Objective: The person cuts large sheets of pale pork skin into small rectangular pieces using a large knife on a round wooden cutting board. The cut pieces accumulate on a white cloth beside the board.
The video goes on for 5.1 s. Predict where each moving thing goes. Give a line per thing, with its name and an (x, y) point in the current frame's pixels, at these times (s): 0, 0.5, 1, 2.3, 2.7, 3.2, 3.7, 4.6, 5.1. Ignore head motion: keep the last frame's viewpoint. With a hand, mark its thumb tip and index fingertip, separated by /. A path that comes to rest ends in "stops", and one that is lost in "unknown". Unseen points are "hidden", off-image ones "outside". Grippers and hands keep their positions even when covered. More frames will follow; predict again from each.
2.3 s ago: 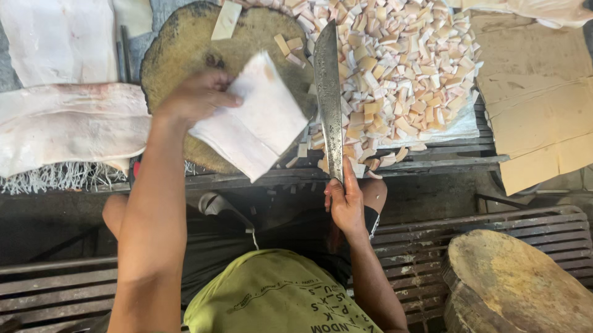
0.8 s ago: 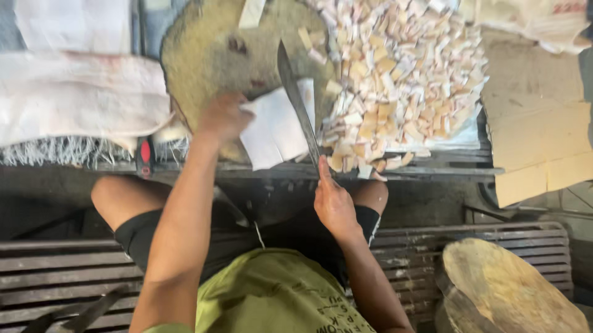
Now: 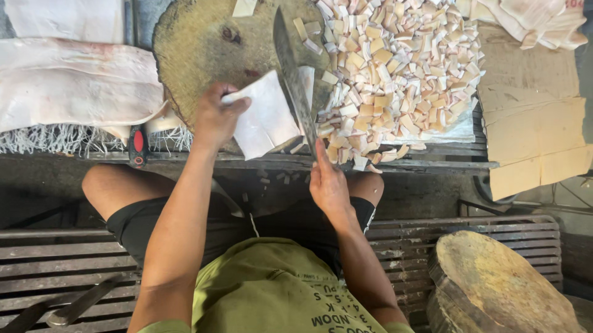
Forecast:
large steel knife: (298, 97) (295, 119) (274, 108) (264, 117) (452, 92) (271, 115) (327, 99) (337, 120) (322, 122)
square piece of pork skin: (264, 115) (224, 97) (255, 113) (241, 116) (242, 114) (250, 125) (254, 131) stops
tapered pork skin strip: (306, 93) (306, 93) (306, 93) (306, 93) (306, 93) (306, 93) (306, 93) (258, 70) (212, 24)
rectangular pork skin strip: hidden hidden hidden hidden hidden hidden (273, 116) (279, 116) (204, 49)
left hand: (249, 99)/(237, 94) (207, 86)/(194, 80) (249, 90)/(239, 77) (218, 106)/(214, 95) (209, 111)/(213, 101) (251, 144)/(249, 94) (256, 143)/(280, 91) (254, 130)/(284, 110) (263, 91)/(249, 53)
right hand: (315, 166)/(321, 137) (316, 178)/(320, 151) (304, 174)/(306, 146) (295, 182)/(296, 154) (364, 183)/(406, 172) (293, 181)/(298, 151) (321, 167)/(336, 136) (330, 179)/(345, 151) (318, 174)/(330, 150)

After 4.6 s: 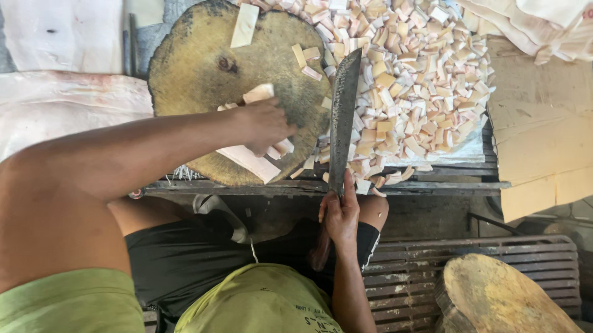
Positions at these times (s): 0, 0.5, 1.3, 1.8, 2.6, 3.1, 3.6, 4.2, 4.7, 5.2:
large steel knife: (340, 139) (324, 141) (369, 117) (349, 112) (293, 133) (295, 132) (295, 130) (293, 142) (331, 128) (337, 130)
square piece of pork skin: (248, 161) (248, 161) (263, 164) (266, 164) (264, 164) (266, 163) (265, 166) hidden hidden hidden
tapered pork skin strip: (257, 95) (207, 54) (205, 59) stops
rectangular pork skin strip: (276, 145) (198, 86) (226, 90) (226, 90) (226, 90) (226, 90) (226, 90) (229, 94) (244, 87) (277, 158)
left hand: (255, 151)/(286, 129) (264, 113)/(249, 74) (237, 183)/(242, 157) (245, 175)/(247, 159) (254, 170)/(253, 155) (260, 170)/(260, 156) (261, 171)/(260, 155) (213, 108)/(208, 85) (244, 102)/(222, 68) (261, 172)/(262, 141)
right hand: (333, 199)/(348, 170) (320, 194)/(333, 169) (349, 207)/(371, 189) (343, 209)/(359, 185) (318, 214)/(323, 187) (321, 217)/(325, 191) (323, 221)/(331, 195) (318, 229)/(325, 201) (342, 194)/(350, 170) (342, 205)/(352, 178)

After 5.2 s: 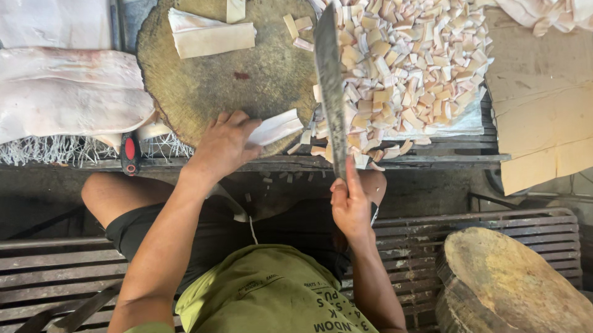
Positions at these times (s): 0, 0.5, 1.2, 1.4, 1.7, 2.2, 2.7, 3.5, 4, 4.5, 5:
large steel knife: (334, 106) (308, 110) (334, 91) (302, 107) (295, 104) (272, 129) (268, 134) (318, 108) (318, 108) (314, 92) (286, 123)
rectangular pork skin strip: (215, 40) (215, 40) (215, 40) (215, 40) (215, 40) (215, 40) (215, 40) (227, 45) (261, 118) (263, 135) (262, 136)
rectangular pork skin strip: (272, 129) (264, 133) (262, 134) (258, 135) (264, 130) (258, 133) (255, 137) hidden hidden hidden hidden
left hand: (258, 151)/(258, 120) (243, 162)/(245, 143) (245, 158)/(248, 144) (242, 154)/(249, 140) (249, 152)/(255, 140) (253, 151)/(253, 140) (250, 156)/(251, 144) (218, 62)/(208, 35) (247, 136)/(244, 131) (243, 160)/(242, 135) (244, 158)/(242, 144)
right hand: (341, 183)/(351, 155) (331, 191)/(338, 162) (328, 192)/(342, 170) (328, 199)/(335, 172) (319, 193)/(328, 169) (310, 198)/(313, 172) (302, 206)/(299, 178) (335, 173)/(339, 147) (331, 178)/(338, 152) (327, 191)/(338, 165) (315, 187)/(322, 162)

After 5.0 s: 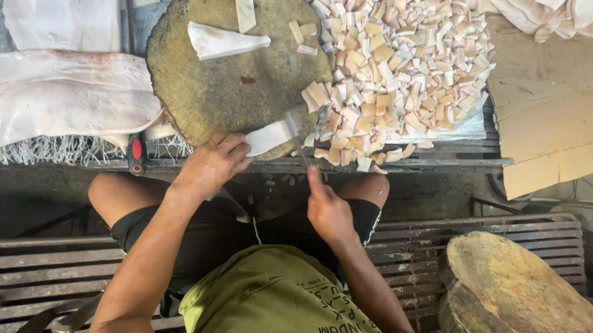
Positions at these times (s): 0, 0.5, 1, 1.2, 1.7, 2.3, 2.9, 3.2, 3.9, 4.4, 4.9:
large steel knife: (290, 125) (284, 128) (284, 129) (334, 94) (317, 100) (265, 153) (318, 109) (319, 104) (352, 100) (310, 97) (276, 129)
tapered pork skin strip: (224, 43) (224, 43) (224, 43) (224, 43) (224, 43) (224, 43) (267, 104) (277, 137) (265, 142) stops
left hand: (248, 159)/(246, 146) (250, 162)/(249, 150) (255, 157)/(253, 144) (258, 157)/(256, 145) (261, 158)/(255, 146) (190, 81)/(191, 62) (257, 129)/(259, 105) (269, 161)/(266, 125) (248, 166)/(250, 149) (253, 164)/(255, 146) (255, 162)/(257, 145)
right hand: (318, 189)/(325, 164) (314, 195)/(314, 166) (315, 200)/(317, 173) (332, 199)/(345, 178) (322, 204)/(332, 180) (313, 210)/(310, 186) (335, 175)/(339, 150) (337, 183)/(342, 156) (344, 192)/(357, 172) (325, 195)/(335, 170) (313, 197)/(318, 171)

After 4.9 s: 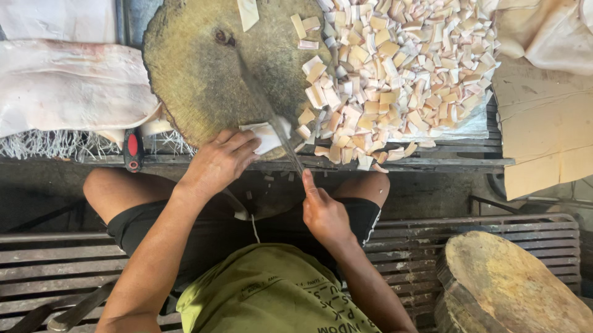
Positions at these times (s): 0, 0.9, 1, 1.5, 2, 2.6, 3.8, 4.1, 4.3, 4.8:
large steel knife: (276, 125) (299, 97) (270, 128) (350, 99) (317, 104) (291, 121) (348, 105) (320, 114) (343, 95) (327, 95)
short pork skin strip: (247, 14) (247, 14) (247, 14) (247, 14) (247, 14) (247, 14) (282, 23) (288, 118) (281, 124) (278, 128)
left hand: (255, 159)/(257, 141) (256, 157)/(257, 142) (254, 156)/(257, 142) (262, 150)/(268, 124) (270, 164)/(248, 131) (216, 137)/(209, 120) (265, 38)/(271, 24) (262, 142)/(270, 127) (256, 147)/(265, 130) (251, 154)/(265, 143)
right hand: (312, 195)/(318, 169) (317, 199)/(324, 174) (305, 201)/(302, 173) (353, 202)/(371, 180) (334, 200)/(343, 176) (325, 207)/(329, 178) (344, 169)/(357, 142) (327, 188)/(336, 160) (347, 192)/(360, 167) (341, 196)/(352, 167)

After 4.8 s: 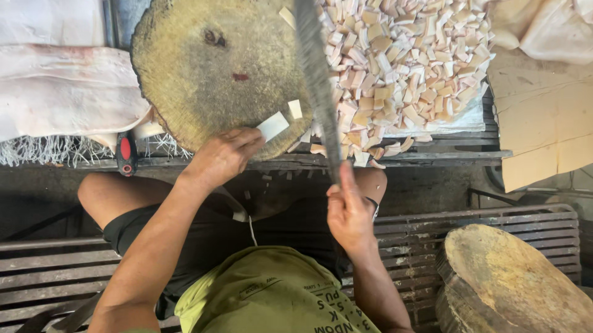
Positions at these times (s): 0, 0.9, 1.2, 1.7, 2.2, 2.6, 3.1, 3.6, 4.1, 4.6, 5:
large steel knife: (322, 93) (293, 117) (284, 141) (284, 94) (224, 95) (229, 111) (371, 83) (357, 115) (362, 77) (286, 111) hidden
large pork skin sheet: (69, 93) (69, 93) (69, 93) (69, 93) (46, 92) (3, 95) outside (284, 80) (271, 82) (277, 88) (276, 89)
left hand: (247, 154)/(260, 143) (252, 155)/(259, 144) (234, 145)/(239, 138) (208, 129)/(200, 108) (165, 106)/(151, 95) (87, 98)/(65, 85) outside (238, 53)/(238, 33) (220, 92)/(216, 85) (220, 117)/(210, 106) (223, 118)/(214, 107)
right hand: (338, 193)/(348, 164) (319, 201)/(325, 173) (320, 203)/(321, 173) (304, 162)/(307, 131) (255, 151)/(253, 117) (253, 155)/(251, 124) (359, 147)/(377, 117) (344, 158)/(358, 135) (344, 154)/(362, 129) (317, 183)/(318, 154) (320, 187)/(319, 161)

